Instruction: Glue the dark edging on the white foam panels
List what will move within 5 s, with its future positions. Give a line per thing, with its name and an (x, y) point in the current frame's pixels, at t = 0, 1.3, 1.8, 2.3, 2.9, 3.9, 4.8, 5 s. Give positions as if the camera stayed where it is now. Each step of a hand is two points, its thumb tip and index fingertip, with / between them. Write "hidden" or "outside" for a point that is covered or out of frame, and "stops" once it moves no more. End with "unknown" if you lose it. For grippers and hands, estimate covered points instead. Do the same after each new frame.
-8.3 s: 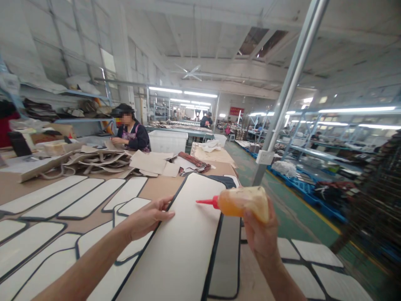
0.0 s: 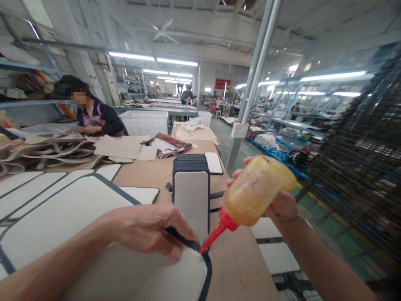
glue squeeze bottle with red nozzle: (254, 192) (256, 203) (244, 206) (244, 211) (245, 217) (248, 211) (231, 201) (226, 203)
white foam panel with dark edging: (107, 251) (88, 264) (96, 268) (99, 267) (101, 266) (113, 252) (136, 237) (132, 239)
left hand: (177, 263)/(185, 268) (163, 238)/(165, 244) (163, 223)/(176, 224) (164, 214)/(171, 220) (159, 209)/(168, 213) (150, 193)/(159, 186) (147, 193)/(149, 187) (144, 192)/(145, 189)
right hand: (274, 193)/(250, 162) (272, 207)/(259, 171) (257, 210)/(250, 175) (259, 212)/(247, 179) (262, 219)/(247, 184) (257, 218)/(262, 186) (238, 206)/(249, 181) (231, 208)/(241, 181)

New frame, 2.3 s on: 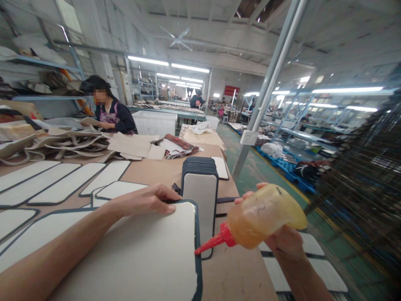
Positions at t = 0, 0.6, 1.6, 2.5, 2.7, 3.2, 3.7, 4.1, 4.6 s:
glue squeeze bottle with red nozzle: (260, 217) (260, 223) (263, 218) (246, 206) (241, 208) (227, 209) (219, 211) (217, 214) (218, 221)
white foam panel with dark edging: (119, 255) (120, 255) (128, 244) (148, 232) (145, 233) (139, 238) (135, 240) (137, 234) (136, 235)
left hand: (180, 212)/(185, 219) (174, 207)/(181, 212) (165, 190)/(172, 185) (161, 191)/(162, 186) (158, 189)/(158, 186) (150, 189)/(150, 188) (150, 184)/(144, 187) (151, 178)/(145, 182) (149, 175)/(145, 178)
right hand: (277, 219)/(263, 186) (279, 226)/(261, 191) (274, 225)/(276, 194) (255, 211)/(264, 188) (248, 213)/(256, 187) (234, 211)/(243, 183) (227, 215)/(227, 191) (226, 217)/(225, 196) (227, 223)/(223, 206)

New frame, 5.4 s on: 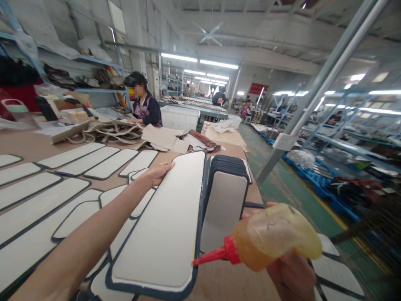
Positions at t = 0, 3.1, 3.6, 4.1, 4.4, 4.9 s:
glue squeeze bottle with red nozzle: (273, 237) (267, 225) (281, 234) (298, 245) (365, 214) (340, 206)
white foam panel with dark edging: (168, 219) hidden (228, 199) (209, 190) (193, 203) (182, 210)
right hand: (283, 244)/(269, 218) (284, 232)/(273, 221) unknown

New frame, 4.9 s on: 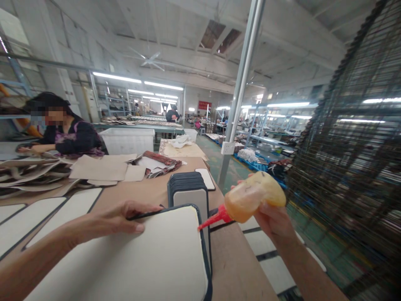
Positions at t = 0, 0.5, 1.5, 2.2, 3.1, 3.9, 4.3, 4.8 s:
glue squeeze bottle with red nozzle: (252, 197) (253, 208) (256, 219) (259, 224) (253, 224) (240, 232) (235, 239) (225, 249)
white foam panel with dark edging: (128, 263) (118, 272) (106, 274) (110, 266) (134, 257) (140, 265) (134, 270) (131, 275)
left hand: (149, 226)/(165, 211) (142, 227)/(161, 213) (132, 224)/(154, 217) (133, 222)/(148, 205) (144, 221)/(154, 204) (148, 218)/(150, 203) (146, 217)/(149, 204) (143, 213)/(148, 201)
right hand: (260, 199)/(251, 174) (264, 210)/(249, 182) (268, 223)/(253, 191) (267, 231)/(261, 197) (259, 228)/(266, 205) (245, 233)/(249, 215) (239, 242)/(247, 211) (229, 252)/(235, 218)

